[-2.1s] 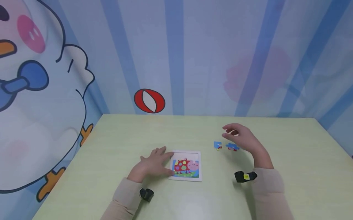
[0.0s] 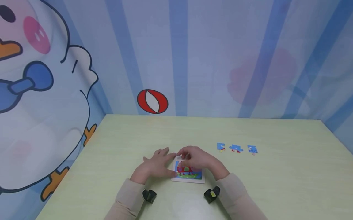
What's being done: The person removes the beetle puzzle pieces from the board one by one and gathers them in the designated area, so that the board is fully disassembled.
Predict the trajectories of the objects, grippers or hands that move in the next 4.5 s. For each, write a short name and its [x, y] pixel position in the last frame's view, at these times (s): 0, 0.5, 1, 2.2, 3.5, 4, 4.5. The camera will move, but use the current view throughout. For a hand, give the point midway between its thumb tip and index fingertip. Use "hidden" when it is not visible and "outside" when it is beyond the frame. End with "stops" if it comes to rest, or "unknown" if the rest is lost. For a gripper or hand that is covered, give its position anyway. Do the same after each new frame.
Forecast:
blue-edged puzzle piece with red and yellow shell: [179, 165] [179, 164] [179, 164] [180, 164] [199, 153] [215, 151] [221, 155]
right hand: [178, 156] [178, 160] [178, 161] [178, 158] [198, 147] [212, 145] [218, 148]

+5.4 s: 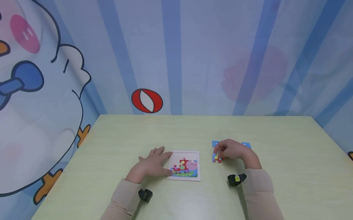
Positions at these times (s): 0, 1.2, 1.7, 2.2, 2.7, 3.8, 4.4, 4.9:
right hand: [214, 151] [213, 148] [207, 142] [198, 143] [190, 148] [182, 159] stops

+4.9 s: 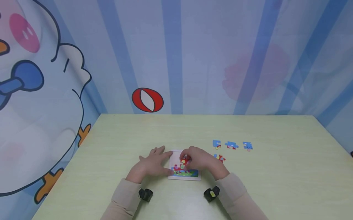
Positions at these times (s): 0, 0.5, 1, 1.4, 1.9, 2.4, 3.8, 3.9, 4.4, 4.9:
red spotted puzzle piece: [184, 163] [185, 161] [185, 161] [186, 161] [185, 160] [187, 160] [219, 150] [222, 150] [230, 152] [232, 155]
right hand: [181, 160] [182, 160] [181, 160] [182, 160] [182, 159] [184, 156] [215, 145] [218, 145] [225, 147] [228, 151]

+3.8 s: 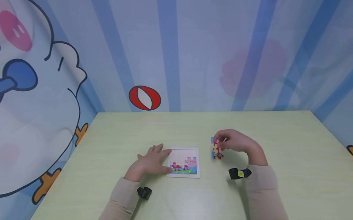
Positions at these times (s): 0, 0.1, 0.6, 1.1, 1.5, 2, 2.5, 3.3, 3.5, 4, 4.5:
red spotted puzzle piece: [217, 147] [220, 147] [228, 149] [230, 152] [231, 153] stops
right hand: [213, 142] [216, 142] [223, 144] [226, 148] [226, 148] [226, 148] [226, 149] [217, 142] [213, 142] [200, 144] [191, 151]

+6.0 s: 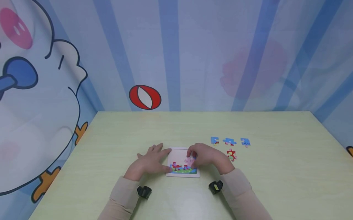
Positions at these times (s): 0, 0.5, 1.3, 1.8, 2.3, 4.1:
pink puzzle piece: [190, 161] [190, 161] [190, 161] [191, 161] [193, 157] [241, 144]
right hand: [188, 158] [188, 158] [188, 158] [188, 158] [191, 155] [233, 141]

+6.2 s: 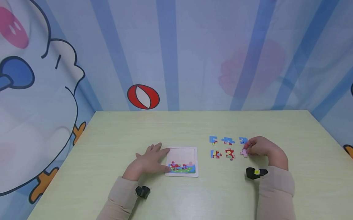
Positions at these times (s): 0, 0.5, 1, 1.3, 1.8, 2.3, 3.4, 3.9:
right hand: [241, 148] [240, 148] [238, 145] [229, 138] [207, 135] [186, 141] [170, 158] [171, 160]

